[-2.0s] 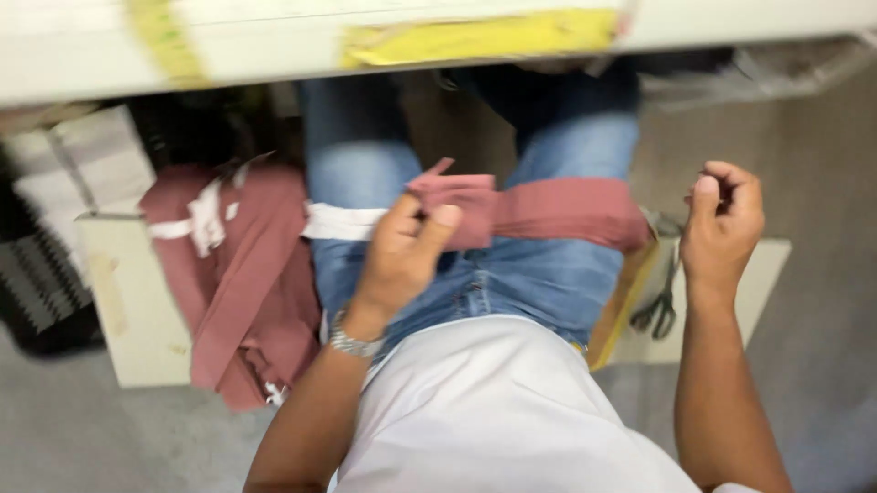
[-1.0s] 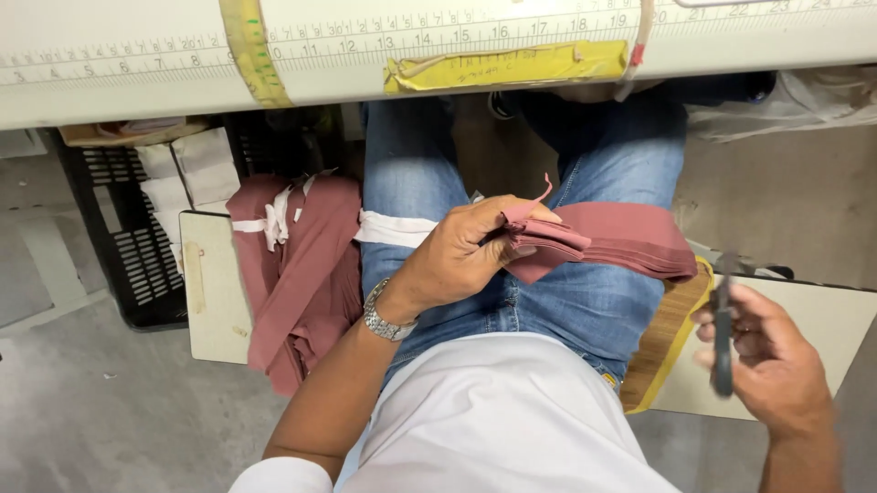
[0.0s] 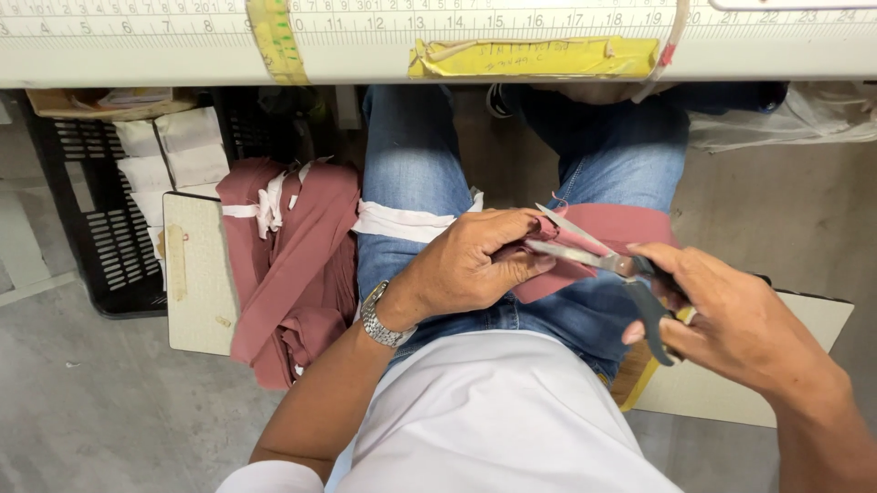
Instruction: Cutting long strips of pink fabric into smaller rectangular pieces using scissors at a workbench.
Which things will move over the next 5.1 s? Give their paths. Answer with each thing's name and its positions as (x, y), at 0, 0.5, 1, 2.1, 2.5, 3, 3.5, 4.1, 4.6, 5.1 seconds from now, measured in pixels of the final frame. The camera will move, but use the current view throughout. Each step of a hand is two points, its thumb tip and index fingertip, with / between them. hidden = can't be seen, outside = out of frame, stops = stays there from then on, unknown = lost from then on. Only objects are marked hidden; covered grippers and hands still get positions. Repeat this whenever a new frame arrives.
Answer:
black-handled scissors: (626, 271) (617, 276) (670, 222) (761, 63) (762, 47) (768, 30) (741, 93) (771, 268) (702, 320) (707, 332)
stack of long pink fabric strips: (592, 240) (596, 234) (621, 233) (628, 152) (617, 155) (621, 157) (684, 202) (637, 204) (660, 208) (641, 224)
left hand: (559, 261)/(573, 254) (556, 263)/(584, 249) (608, 206)/(656, 177) (691, 4)/outside (693, 5)/(693, 13) (697, 11)/outside (620, 181)/(637, 146) (570, 215)/(568, 168) (585, 217)/(618, 192) (591, 266)/(597, 208)
right hand: (658, 328)/(634, 260) (624, 337)/(617, 266) (658, 307)/(671, 212) (727, 180)/(727, 75) (728, 165)/(721, 66) (719, 163)/(727, 45) (710, 180)/(726, 103) (758, 302)/(790, 270) (694, 327)/(706, 322) (606, 254)/(572, 218)

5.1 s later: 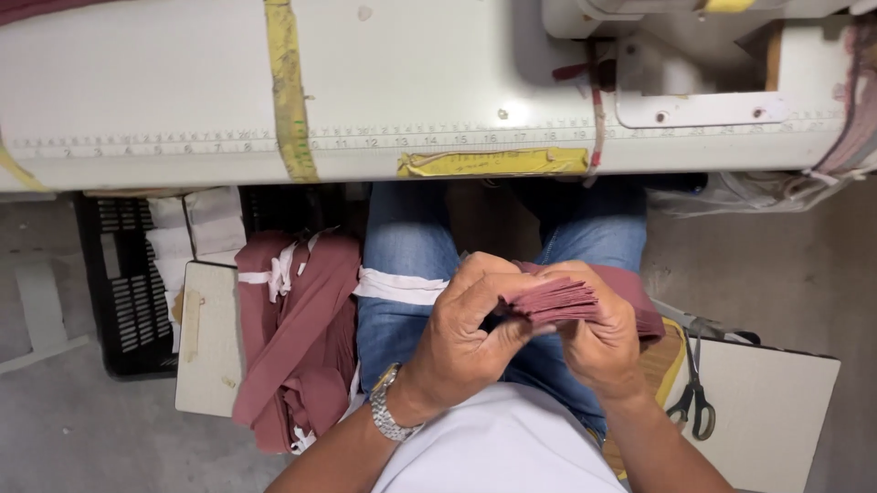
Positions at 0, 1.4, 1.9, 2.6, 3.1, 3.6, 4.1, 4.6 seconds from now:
stack of long pink fabric strips: (582, 290) (533, 295) (527, 290) (522, 281) (520, 279) (520, 278) (536, 280) (529, 285)
left hand: (542, 325)/(544, 278) (513, 314)/(509, 288) (506, 301)/(506, 254) (510, 294)/(503, 252) (508, 291)/(500, 249) (528, 304)/(506, 244) (512, 290)/(520, 252) (504, 289)/(527, 249)
right hand: (559, 315)/(534, 285) (531, 294)/(565, 267) (532, 298)/(573, 279) (541, 299)/(560, 281) (552, 290)/(556, 281) (548, 287)/(574, 267) (540, 282)/(546, 267) (540, 281)/(543, 279)

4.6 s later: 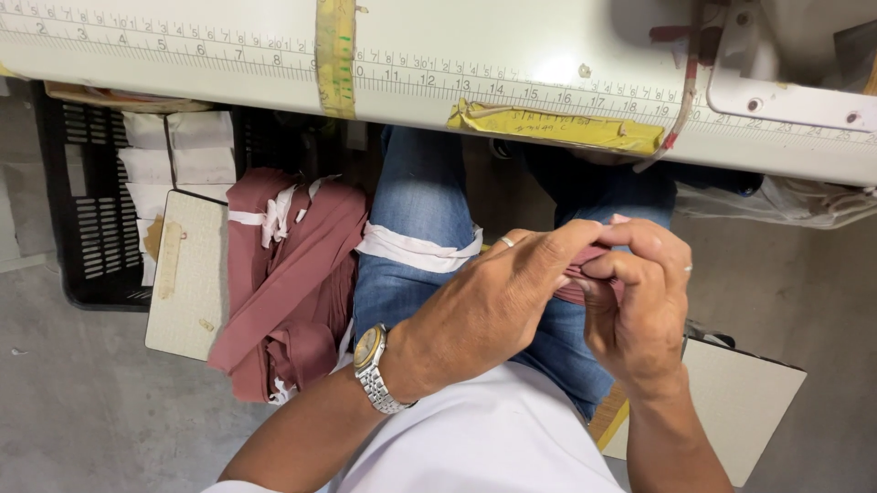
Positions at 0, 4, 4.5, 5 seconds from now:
stack of long pink fabric strips: (585, 271) hidden hidden (426, 7)

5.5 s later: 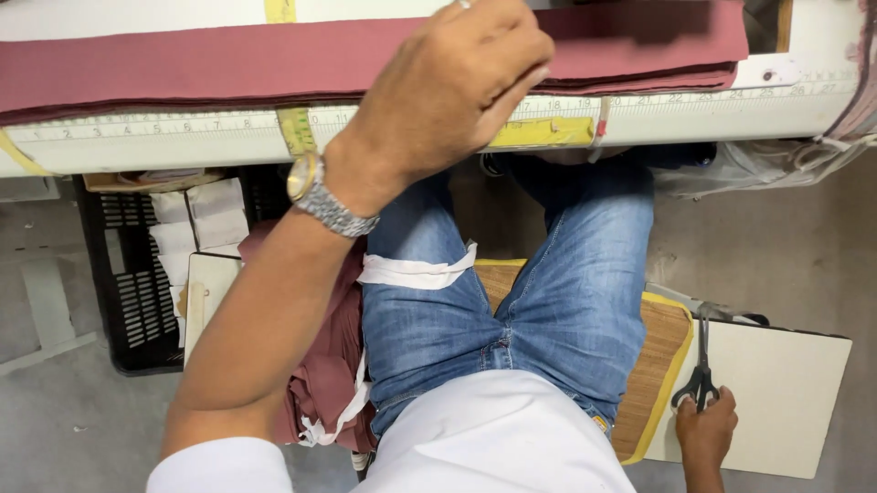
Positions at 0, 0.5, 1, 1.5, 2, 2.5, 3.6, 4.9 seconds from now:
black-handled scissors: (702, 373) (737, 327) (581, 227) (574, 156) (565, 146) (576, 156) (522, 134) (490, 88)
stack of long pink fabric strips: (356, 62) (356, 62) (363, 65) (365, 61) (341, 67) (363, 65) (363, 65) (310, 64)
left hand: (539, 62)/(529, 71) (547, 60)/(536, 73) (540, 56)/(542, 71) (554, 64)/(552, 73) (556, 72)/(558, 84) (422, 25)/(409, 6) (484, 30)/(472, 29) (487, 45)/(497, 48)
right hand: (689, 396)/(722, 391) (694, 358)/(718, 336) (606, 302)/(555, 243) (588, 228)/(555, 184) (562, 201)/(545, 184) (561, 204)/(551, 181) (519, 185)/(515, 173) (520, 153)/(507, 159)

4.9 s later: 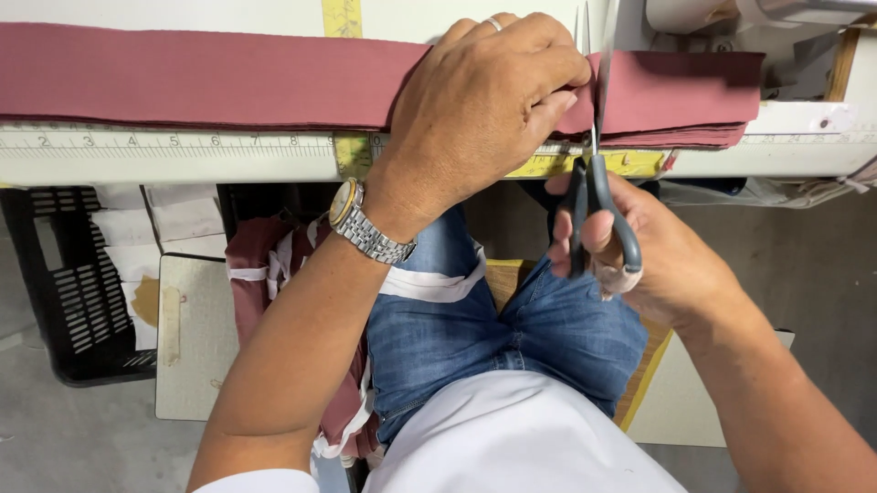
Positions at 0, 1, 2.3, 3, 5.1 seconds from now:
black-handled scissors: (593, 157) (597, 132) (582, 182) (583, 190) hidden
stack of long pink fabric strips: (349, 85) (325, 83) (367, 87) (370, 87) hidden
left hand: (562, 87)/(572, 92) (563, 93)/(571, 94) (571, 94)/(576, 89) (581, 99)/(592, 47) unknown
right hand: (598, 215)/(548, 194) (608, 185)/(558, 193) (593, 254)/(536, 201) (566, 264)/(541, 216) (605, 198)/(611, 217)

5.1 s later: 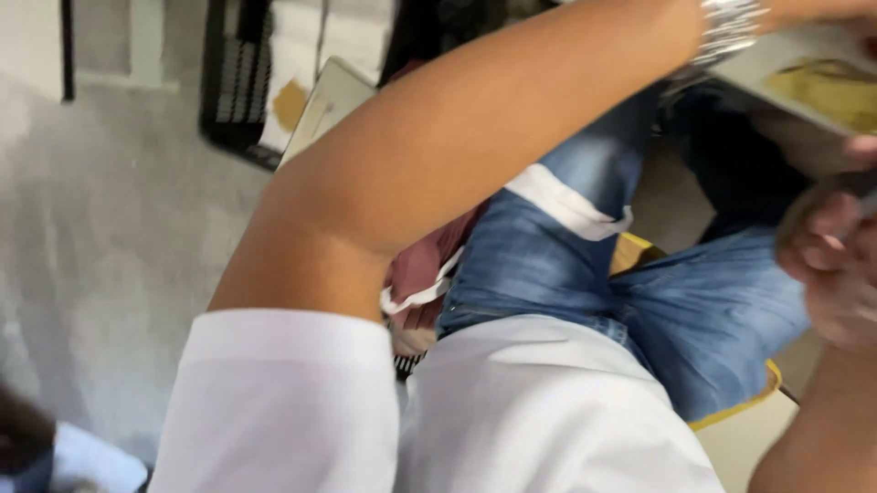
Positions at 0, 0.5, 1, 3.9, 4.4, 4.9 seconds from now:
single pink fabric strip: hidden hidden hidden (425, 179) (429, 186) (316, 240)

